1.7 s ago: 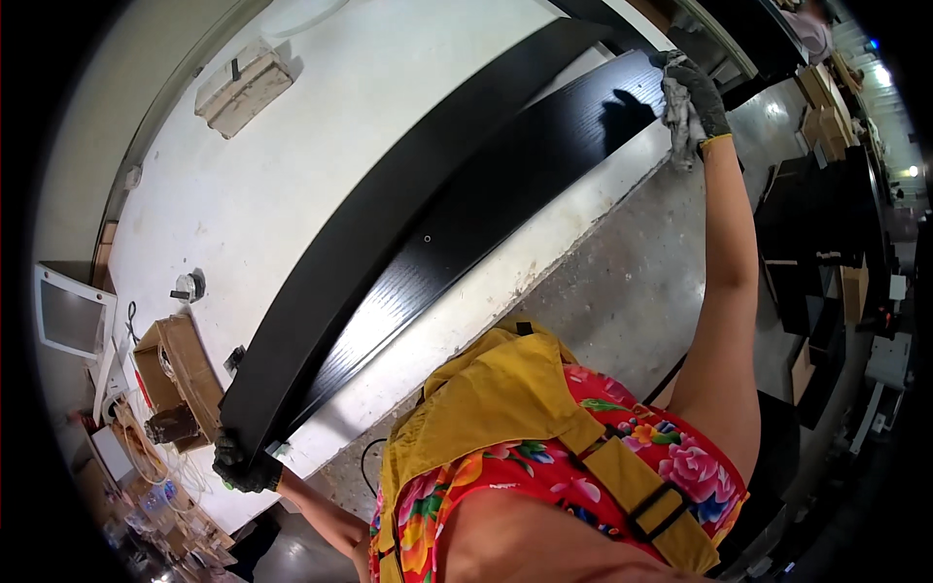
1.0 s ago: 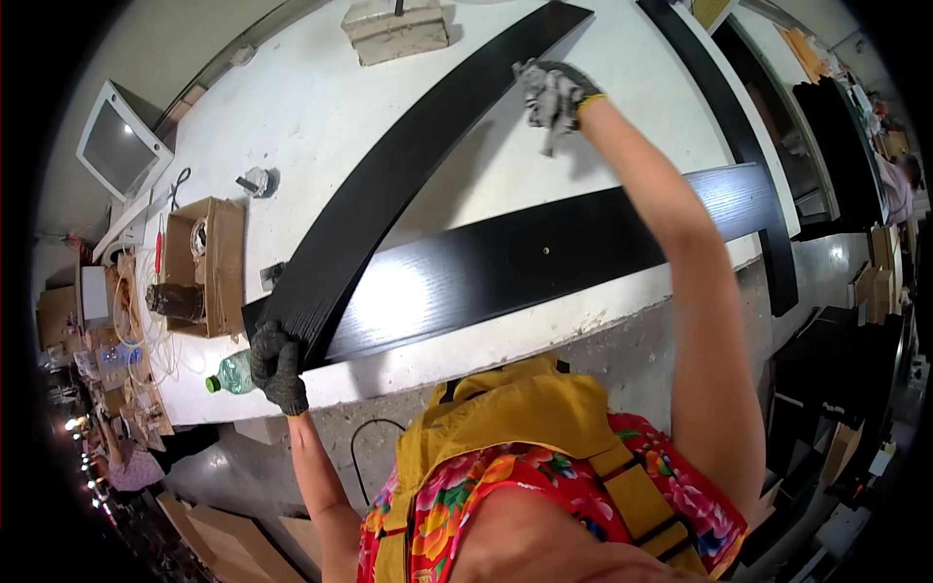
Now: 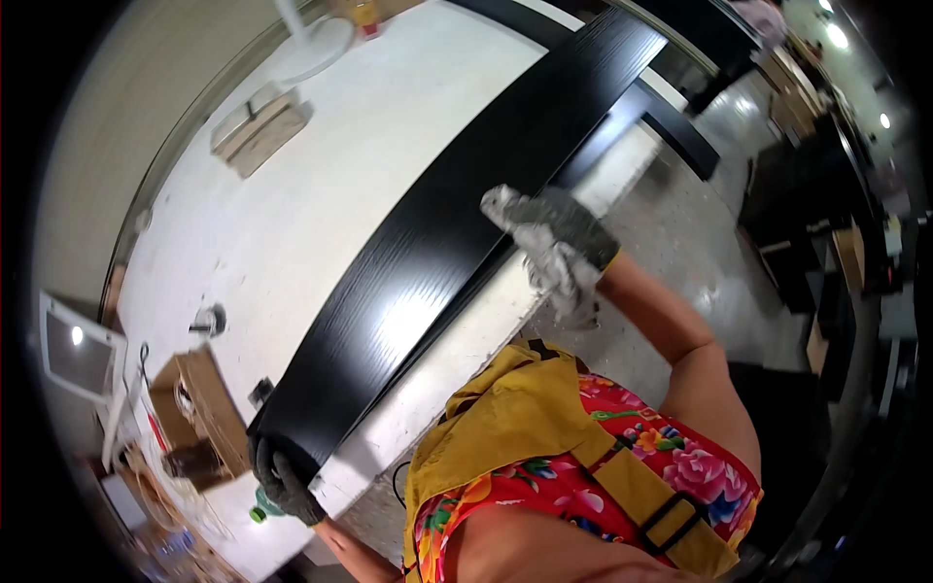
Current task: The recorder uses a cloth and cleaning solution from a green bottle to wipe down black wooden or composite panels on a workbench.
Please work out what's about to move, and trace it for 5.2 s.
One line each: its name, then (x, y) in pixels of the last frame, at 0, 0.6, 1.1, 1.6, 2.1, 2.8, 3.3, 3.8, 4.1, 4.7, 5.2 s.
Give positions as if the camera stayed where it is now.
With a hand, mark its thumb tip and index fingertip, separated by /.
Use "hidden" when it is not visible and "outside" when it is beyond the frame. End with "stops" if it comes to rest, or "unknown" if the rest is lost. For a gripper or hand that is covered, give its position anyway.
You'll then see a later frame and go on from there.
long black wood-grain panel: (440, 233) (478, 245) (314, 450) stops
gray cleaning cloth: (551, 262) (590, 277) (581, 139) (444, 324) (451, 218) (322, 340) (332, 308) (353, 320) (348, 349) (334, 346) (319, 328)
green plastic bottle: (267, 503) (267, 503) (267, 503) (267, 503) (267, 503) (267, 503) (282, 452) (339, 496) (380, 463) (389, 453) (361, 465)
left hand: (276, 454)/(262, 440) (267, 450)/(246, 437) (264, 448)/(249, 443) (264, 443)/(252, 432) (260, 442)/(254, 423) (320, 453)/(295, 471) (306, 412)/(275, 442) (389, 464)/(328, 453) (407, 429)/(360, 392) (365, 431)/(360, 389) (373, 450)/(328, 438)
right hand: (522, 216)/(508, 208) (562, 238)/(555, 237) (571, 132)/(574, 108) (467, 316)/(458, 290) (463, 245)/(423, 205) (345, 351)/(304, 342) (361, 318)/(326, 310) (337, 330)/(315, 318) (346, 365)/(304, 372) (308, 368)/(300, 368) (285, 343)/(278, 341)

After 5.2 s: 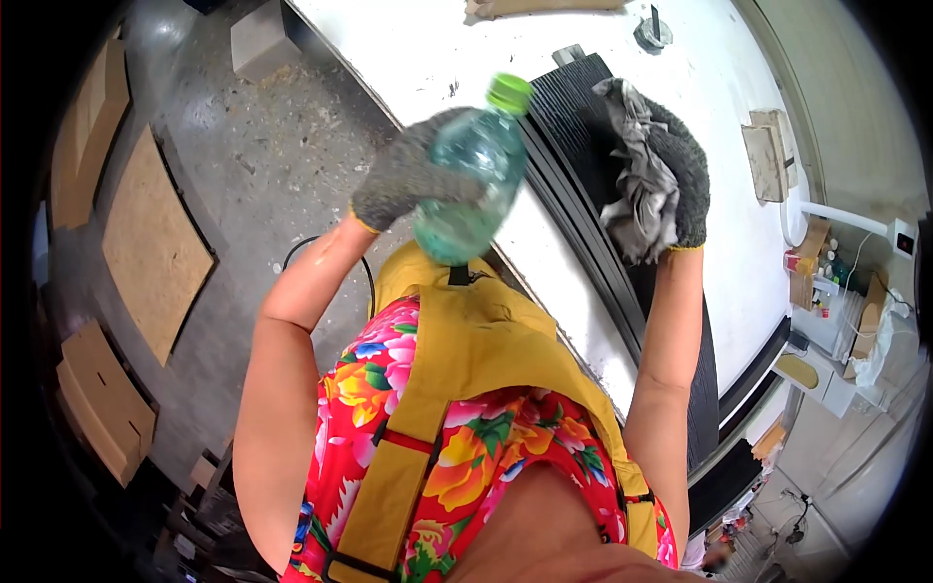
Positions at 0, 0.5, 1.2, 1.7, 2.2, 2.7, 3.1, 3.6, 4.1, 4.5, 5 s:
gray cleaning cloth: (639, 175) (602, 167) hidden hidden (623, 154) (635, 155) hidden hidden hidden (709, 299) (701, 302)
green plastic bottle: (471, 175) (421, 48) (421, 63) stops
left hand: (484, 193)/(478, 116) (449, 70)/(400, 23) (617, 284)/(652, 272) (623, 277)/(652, 268) (619, 274)/(652, 269) (622, 278)/(652, 274) (623, 269)/(654, 252) (563, 102)/(569, 80) (551, 102)/(571, 89) (574, 97)/(569, 70) (524, 76)/(538, 57)
right hand: (638, 131)/(627, 110) (570, 100)/(568, 72) (583, 101)/(578, 68) (593, 92)/(596, 62) (601, 82)/(602, 59) (616, 86)/(613, 59) (633, 129)/(640, 96) (647, 163)/(654, 134) (648, 167)/(656, 137) (688, 303)/(705, 288) (697, 348)/(711, 335)

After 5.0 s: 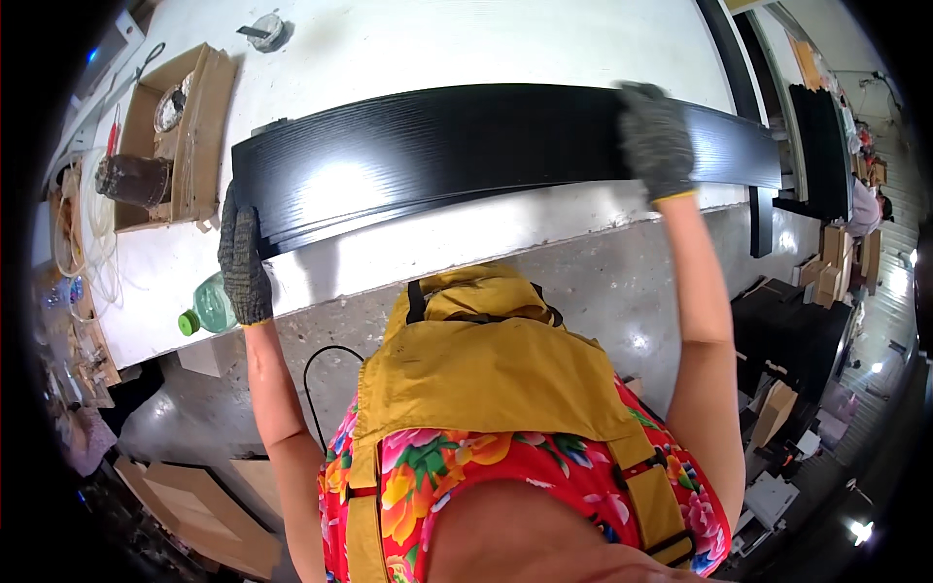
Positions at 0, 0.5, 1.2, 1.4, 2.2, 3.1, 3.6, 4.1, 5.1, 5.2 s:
gray cleaning cloth: (563, 87) (565, 93) (456, 208) (529, 280) (498, 312) (551, 277) (547, 288) (432, 164) (330, 195) (427, 174)
green plastic bottle: (213, 306) (213, 306) (213, 306) (213, 306) (235, 307) (479, 355) (456, 333) (265, 110) (275, 118) (282, 124)
left hand: (249, 217)/(239, 191) (228, 217)/(224, 200) (268, 273)/(247, 245) (255, 315)/(240, 308) (253, 302)/(219, 281) (460, 323)/(488, 292) (434, 325)/(435, 240) (279, 116)/(243, 77) (310, 149)/(304, 105) (298, 149)/(294, 111)
right hand: (626, 114)/(621, 86) (578, 122)/(575, 98) (465, 253)/(461, 208) (551, 252)/(547, 211) (506, 286)/(484, 233) (546, 245)/(529, 220) (547, 256)/(539, 221) (493, 193)/(486, 159) (379, 218)/(355, 196) (448, 206)/(415, 184)

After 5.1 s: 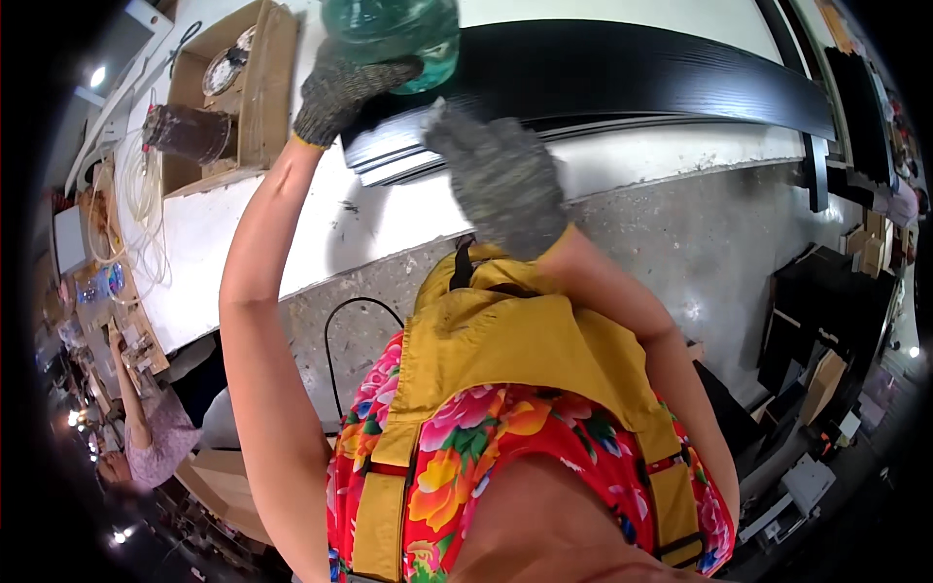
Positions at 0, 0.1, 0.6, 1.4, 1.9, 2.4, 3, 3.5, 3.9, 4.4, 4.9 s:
gray cleaning cloth: (439, 124) (553, 98) (436, 124) (459, 118) (605, 100) (675, 97) (777, 132) (768, 144) (781, 115) (790, 152) (757, 192)
green plastic bottle: (394, 32) (390, 45) (423, 33) (447, 12) (394, 39) (375, 27) (550, 12) (515, 14) (520, 11) (535, 15) (481, 29)
left hand: (416, 76)/(399, 39) (397, 81)/(384, 48) (436, 70)/(427, 13) (441, 61)/outside (421, 77)/(410, 35) (376, 74)/(364, 38) (463, 60)/(456, 21) (425, 63)/(416, 32) (422, 58)/(412, 30) (426, 60)/(419, 32) (426, 102)/(414, 68)
right hand: (494, 147)/(468, 125) (576, 131)/(542, 108) (475, 162)/(432, 139) (480, 163)/(435, 134) (601, 139)/(583, 101) (687, 134)/(683, 96) (770, 139)/(774, 114) (783, 135)/(790, 117) (790, 146)/(795, 125) (814, 129)/(818, 121) (775, 124)/(774, 98)

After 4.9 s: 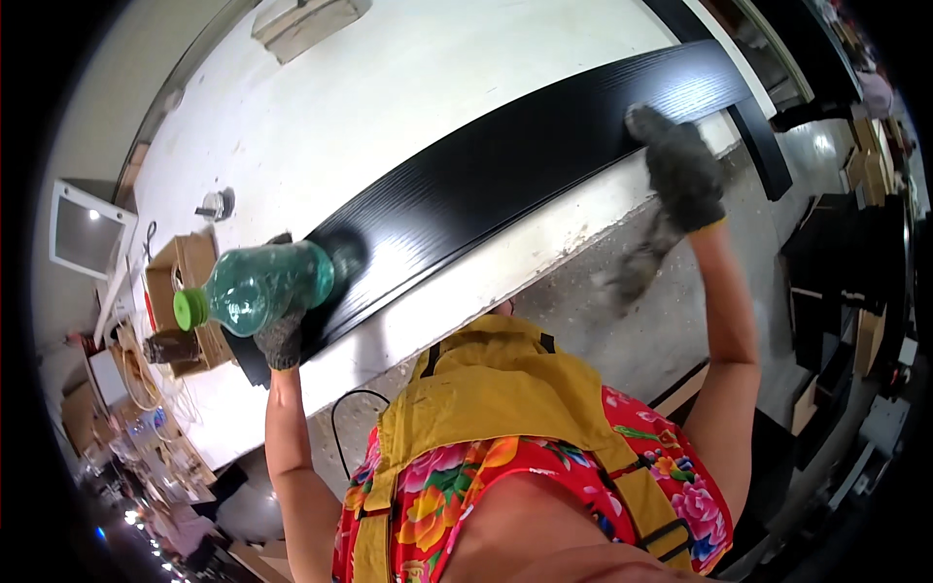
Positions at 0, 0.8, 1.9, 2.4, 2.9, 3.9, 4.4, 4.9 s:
gray cleaning cloth: (644, 255) (561, 191) (651, 134) (666, 133) (699, 117) (657, 189) (673, 179) (681, 148)
green plastic bottle: (262, 287) (297, 279) (270, 305) (265, 317) (268, 312) (264, 303) (260, 301) hidden
left hand: (300, 300)/(280, 278) (339, 305)/(309, 261) (297, 318)/(279, 308) (299, 320)/(280, 309) (295, 319)/(282, 309) (291, 308)/(282, 300) (285, 310)/(277, 302) unknown
right hand: (650, 147)/(633, 112) (452, 168)/(439, 143) (554, 99)/(549, 87) (661, 66)/(652, 51) (630, 66)/(624, 53) (665, 94)/(664, 78) (695, 106)/(686, 86) (684, 77)/(673, 59)

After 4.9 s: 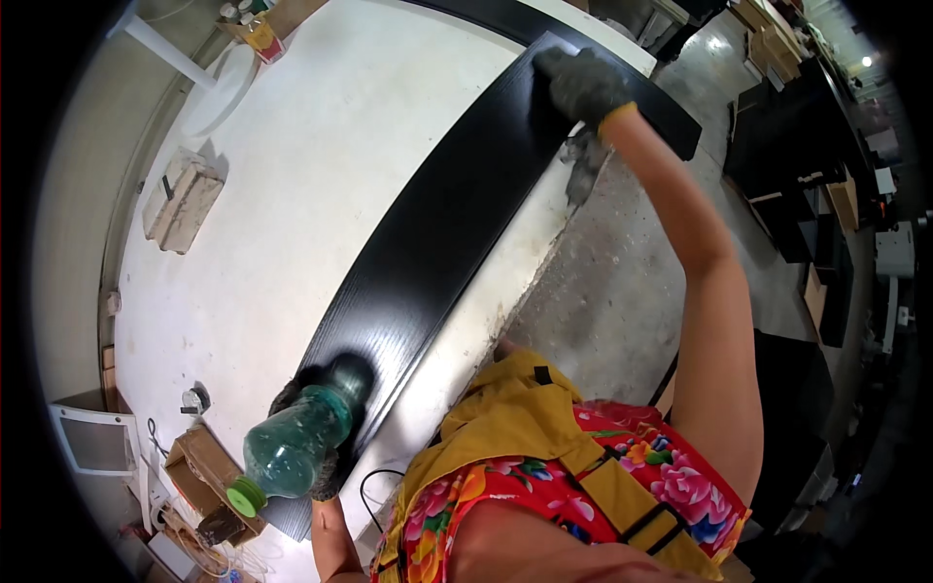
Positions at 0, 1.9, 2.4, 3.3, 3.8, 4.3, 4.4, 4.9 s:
gray cleaning cloth: (583, 163) (502, 302) (395, 385) (437, 380) (424, 419) (370, 503) (379, 454) (362, 510)
green plastic bottle: hidden hidden hidden (272, 547) (284, 546) (300, 510) (302, 508) (295, 520)
right hand: (555, 83)/(535, 67) (502, 219)/(481, 198) (426, 374)/(393, 363) (433, 353)/(389, 335) (432, 389)/(374, 396) (338, 466)/(315, 477) (318, 399)/(283, 400) (315, 500)/(304, 511)

